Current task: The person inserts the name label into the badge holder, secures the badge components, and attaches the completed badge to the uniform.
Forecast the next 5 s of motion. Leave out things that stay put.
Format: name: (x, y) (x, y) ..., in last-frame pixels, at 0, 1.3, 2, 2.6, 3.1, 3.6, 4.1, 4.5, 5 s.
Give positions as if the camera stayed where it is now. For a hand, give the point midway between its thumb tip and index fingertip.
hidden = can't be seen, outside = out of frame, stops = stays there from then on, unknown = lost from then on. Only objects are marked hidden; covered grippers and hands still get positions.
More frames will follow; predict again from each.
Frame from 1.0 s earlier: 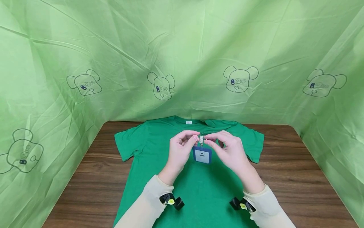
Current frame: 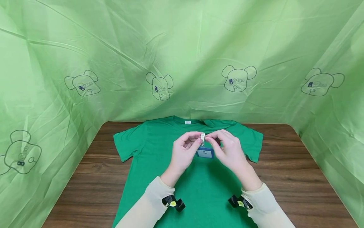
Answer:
blue ID badge holder with metal clip: (205, 153) (192, 164) (192, 151) (202, 148) stops
left hand: (201, 138) (196, 139) (198, 128) (207, 128) (206, 129) (209, 128) (208, 129) (209, 131) (210, 132)
right hand: (207, 140) (216, 138) (212, 130) (214, 133) stops

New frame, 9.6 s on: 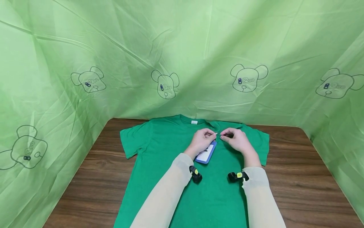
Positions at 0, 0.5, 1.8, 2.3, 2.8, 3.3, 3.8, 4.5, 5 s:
blue ID badge holder with metal clip: (205, 152) (206, 151) (210, 155) (211, 156) (221, 157) stops
left hand: (215, 135) (214, 135) (211, 139) (211, 144) (215, 138) (220, 137) stops

